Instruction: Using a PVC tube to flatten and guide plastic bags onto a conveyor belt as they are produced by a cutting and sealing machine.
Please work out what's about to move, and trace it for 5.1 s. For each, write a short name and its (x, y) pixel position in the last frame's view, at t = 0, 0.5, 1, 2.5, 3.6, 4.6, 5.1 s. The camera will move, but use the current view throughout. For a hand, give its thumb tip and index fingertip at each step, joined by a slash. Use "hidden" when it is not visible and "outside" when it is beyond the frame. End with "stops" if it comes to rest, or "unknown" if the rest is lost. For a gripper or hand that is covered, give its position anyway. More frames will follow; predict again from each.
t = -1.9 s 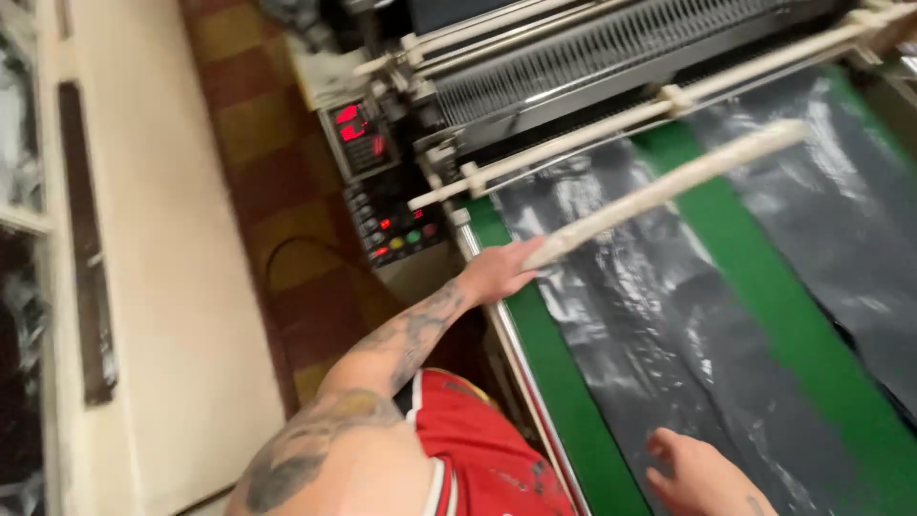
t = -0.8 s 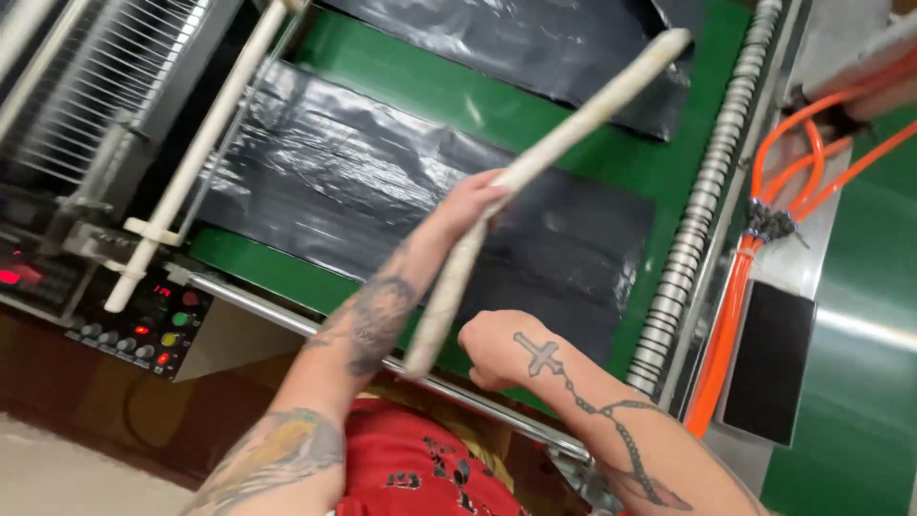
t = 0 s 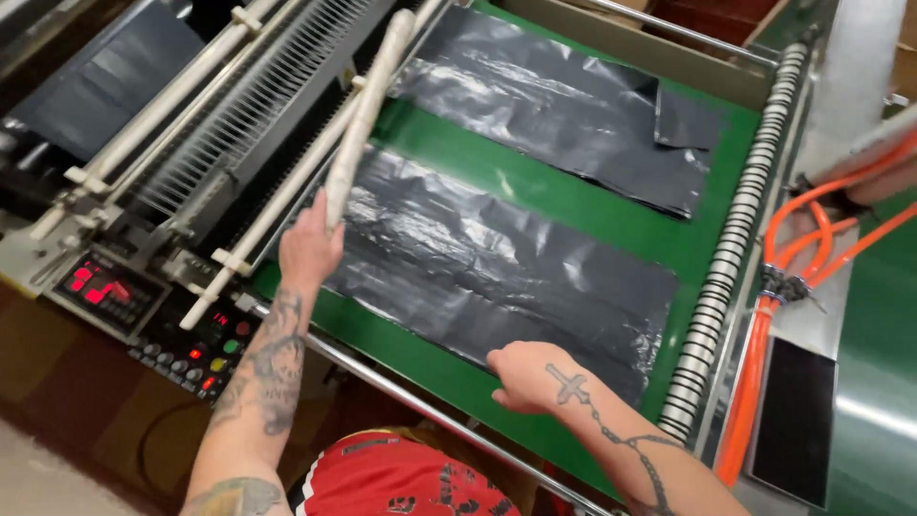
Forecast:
white bent PVC tube: (360, 126) (566, 209) (524, 213) (587, 224) (271, 273) (391, 205) (489, 235)
left hand: (344, 228)/(323, 192) (570, 220)/(567, 197) (487, 254)/(496, 223) (589, 232)/(592, 237) (334, 397)/(343, 365) (324, 403)/(361, 368) (327, 321)/(319, 319)
right hand: (497, 396)/(507, 379) (512, 414)/(527, 415) (517, 412)/(526, 409) (478, 395)/(503, 391) (505, 398)/(516, 376) (393, 430)/(412, 404) (449, 397)/(455, 384)

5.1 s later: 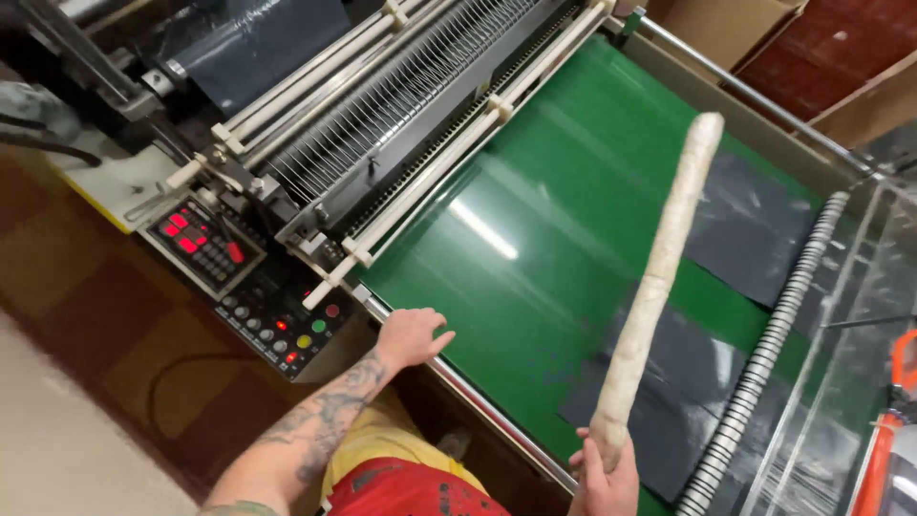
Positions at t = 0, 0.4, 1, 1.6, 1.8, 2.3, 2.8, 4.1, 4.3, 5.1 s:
white bent PVC tube: (652, 294) (588, 270) (626, 292) (691, 392) (684, 398) (599, 296) (526, 191) (607, 247) (566, 196) (722, 352)
left hand: (454, 334)/(439, 329) (456, 317)/(442, 331) (443, 317)/(435, 324) (451, 320)/(437, 328) (459, 337)/(441, 337) (446, 334)/(445, 298) (438, 326)/(439, 307) (443, 316)/(440, 290) (437, 310)/(436, 286) (438, 317)/(436, 298)
right hand: (589, 439)/(593, 426) (564, 326)/(566, 313) (600, 303)/(609, 303) (600, 429)/(598, 429) (588, 451)/(587, 439) (540, 426)/(543, 411) (503, 329)/(522, 291) (541, 362)/(557, 342) (521, 345)/(540, 314) (637, 411)/(659, 418)

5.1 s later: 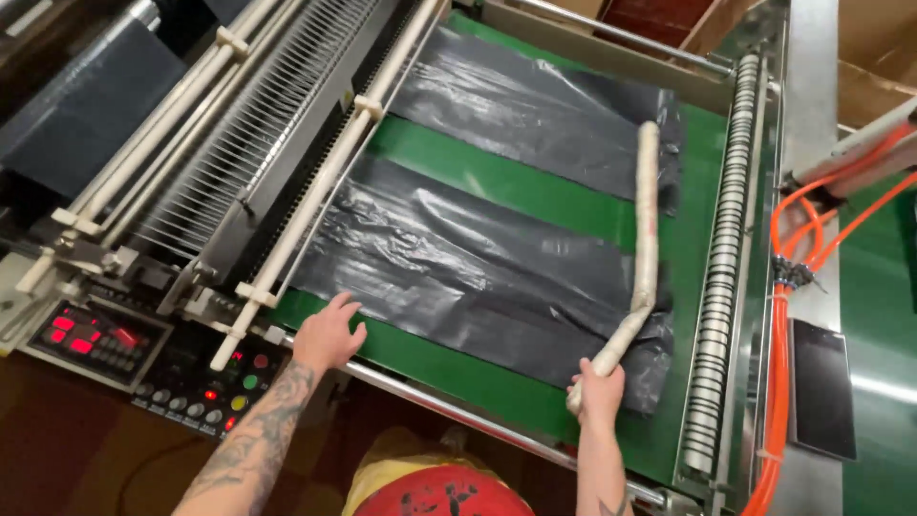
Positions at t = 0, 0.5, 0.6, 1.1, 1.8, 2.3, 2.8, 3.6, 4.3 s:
white bent PVC tube: (645, 280) (541, 231) (510, 220) (413, 208) (630, 293) (483, 220) (407, 203) (622, 286) (371, 204)
left hand: (364, 330)/(360, 311) (352, 322)/(356, 307) (345, 322)/(354, 321) (342, 322)/(342, 335) (342, 322)/(340, 332) (339, 322)/(334, 334) (339, 322)/(341, 328) (356, 320)/(359, 308) (338, 318)/(342, 317)
right hand: (585, 359)/(608, 358) (502, 359)/(518, 328) (483, 360)/(499, 325) (423, 349)/(426, 336) (570, 397)/(595, 375) (477, 369)/(492, 329) (411, 336)/(425, 306) (566, 379)/(593, 362) (405, 355)/(416, 309)

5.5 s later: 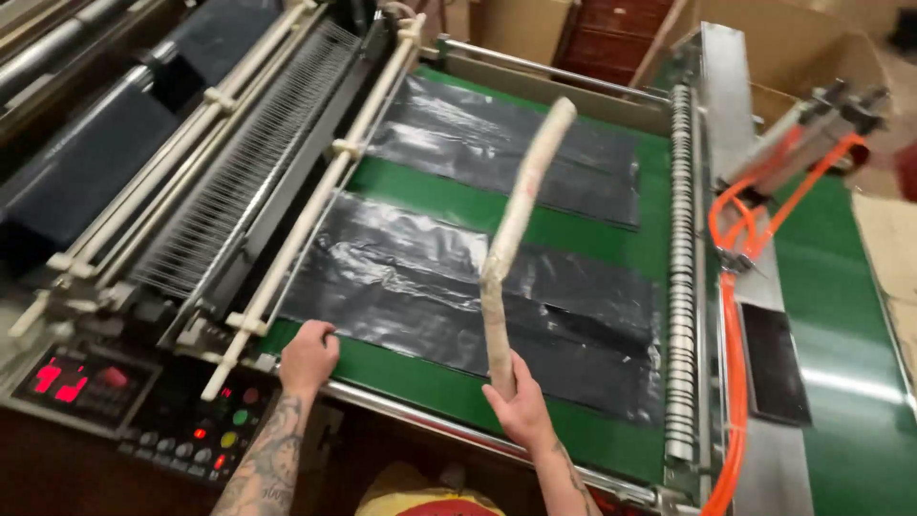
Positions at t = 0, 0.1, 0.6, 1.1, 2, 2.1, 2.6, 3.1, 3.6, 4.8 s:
white bent PVC tube: (502, 255) (469, 241) (367, 227) (604, 297) (395, 238) (371, 235) (529, 258) (571, 288) (423, 229) (540, 238)
right hand: (486, 387)/(505, 351) (469, 383)/(481, 345) (406, 366)/(408, 337) (559, 384)/(577, 376) (433, 380)/(434, 350) (420, 381)/(419, 356) (498, 369)/(510, 358) (530, 390)/(547, 370) (441, 358)/(451, 319) (510, 340)/(528, 314)

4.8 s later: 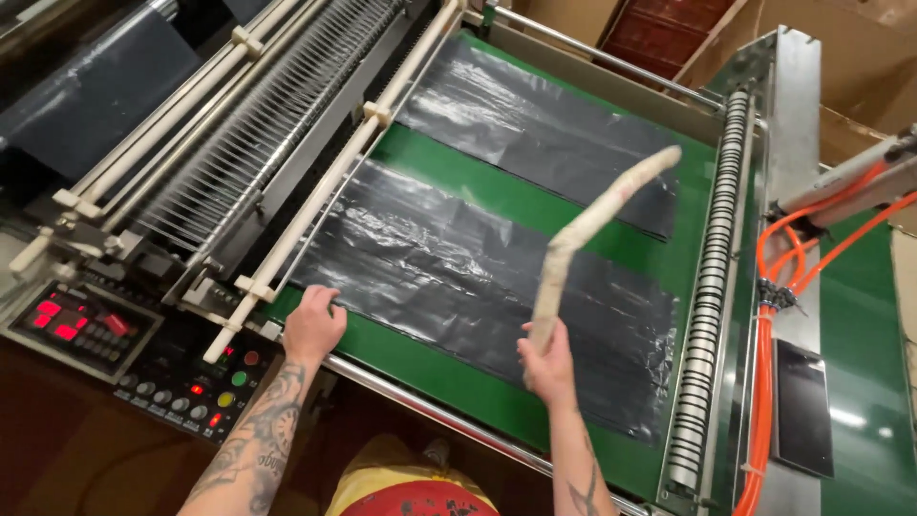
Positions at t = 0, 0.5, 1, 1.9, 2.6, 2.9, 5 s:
white bent PVC tube: (569, 241) (429, 202) (501, 224) (482, 215) (406, 203) (422, 263) (456, 213)
left hand: (335, 311)/(341, 296) (334, 313)/(338, 298) (333, 311)/(337, 303) (323, 310)/(333, 317) (321, 305)/(327, 322) (332, 305)/(333, 311) (465, 211)/(459, 199)
right hand: (522, 342)/(543, 317) (442, 342)/(457, 302) (460, 320)/(481, 298) (459, 327)/(477, 301) (421, 343)/(435, 308) (449, 400)/(461, 359) (509, 450)/(521, 444)

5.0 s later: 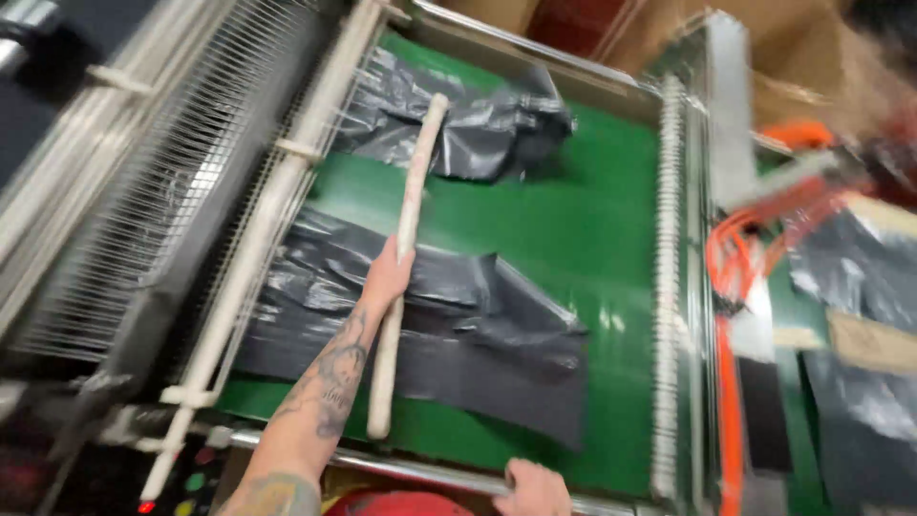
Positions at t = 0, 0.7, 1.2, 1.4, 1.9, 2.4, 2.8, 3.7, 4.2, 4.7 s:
white bent PVC tube: (403, 258) (451, 334) (413, 390) (401, 383) (320, 279) (471, 277) (433, 314) (284, 225) (512, 287) (368, 328)
left hand: (413, 256)/(403, 240) (441, 368)/(442, 341) (379, 457)/(374, 423) (385, 458)/(369, 429) (318, 341)/(299, 323) (479, 272)/(468, 269) (439, 327)/(433, 316) (301, 272)/(268, 245) (528, 284)/(512, 262) (344, 427)/(325, 390)
right hand: (502, 503)/(512, 492) (477, 494)/(501, 468) (475, 439)/(497, 401) (477, 444)/(494, 407) (491, 433)/(498, 410) (484, 427)/(491, 426) (487, 426)/(493, 410) (491, 429)/(496, 415) (481, 442)/(488, 442) (492, 434)/(502, 411)

